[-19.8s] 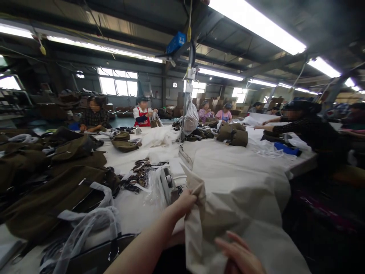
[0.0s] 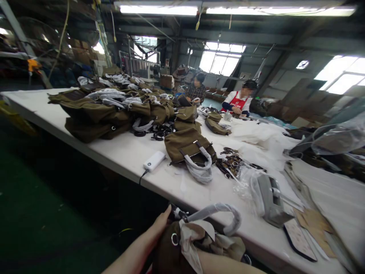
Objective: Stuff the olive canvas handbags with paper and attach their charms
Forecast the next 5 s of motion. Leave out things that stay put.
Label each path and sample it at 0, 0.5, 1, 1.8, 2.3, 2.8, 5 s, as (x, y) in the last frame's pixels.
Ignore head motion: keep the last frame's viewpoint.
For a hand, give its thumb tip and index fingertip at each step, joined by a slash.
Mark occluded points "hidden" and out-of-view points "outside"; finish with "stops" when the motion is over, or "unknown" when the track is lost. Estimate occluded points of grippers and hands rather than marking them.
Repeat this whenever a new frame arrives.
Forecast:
crumpled beige stuffing paper: hidden hidden (196, 253) (192, 259) (190, 264) (189, 270) (208, 272)
olive canvas handbag with wrapped handles: hidden hidden (191, 265) (187, 269) (185, 271) outside (192, 265)
coiled strap in plastic wrap: hidden (175, 206) (170, 206) (202, 233) (191, 207) (200, 219) (212, 214)

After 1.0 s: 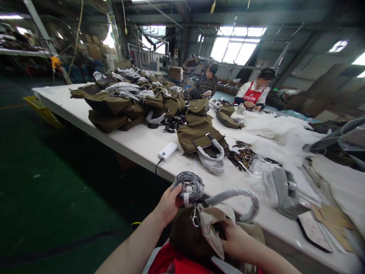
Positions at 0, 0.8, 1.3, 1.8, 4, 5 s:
crumpled beige stuffing paper: (212, 228) (210, 232) (208, 235) (208, 239) (225, 243) (199, 239)
olive canvas handbag with wrapped handles: (208, 237) (205, 239) (204, 240) (205, 243) (210, 236) (216, 235)
coiled strap in plastic wrap: (189, 188) (220, 211) (208, 190) (217, 200) (228, 198) (206, 229)
left hand: (183, 184)/(185, 183) (218, 211)/(218, 209) (205, 188)/(208, 194) (210, 194)/(215, 207) (213, 250)/(220, 231) (191, 237)/(187, 236)

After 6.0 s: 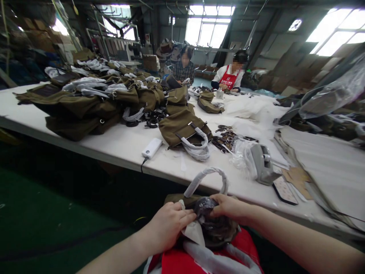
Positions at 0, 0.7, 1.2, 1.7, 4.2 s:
crumpled beige stuffing paper: (193, 230) (195, 235) (189, 225) (194, 211) (198, 210)
olive canvas handbag with wrapped handles: (205, 225) (207, 225) (205, 218) (199, 212) (195, 218)
left hand: (185, 231)/(198, 216) (187, 233)/(186, 232) (181, 222)/(181, 225) (180, 224)/(176, 187) unknown
right hand: (213, 218)/(205, 211) (191, 213)/(197, 214) (190, 214)/(191, 211) (195, 207)/(194, 210) (210, 217)/(202, 203)

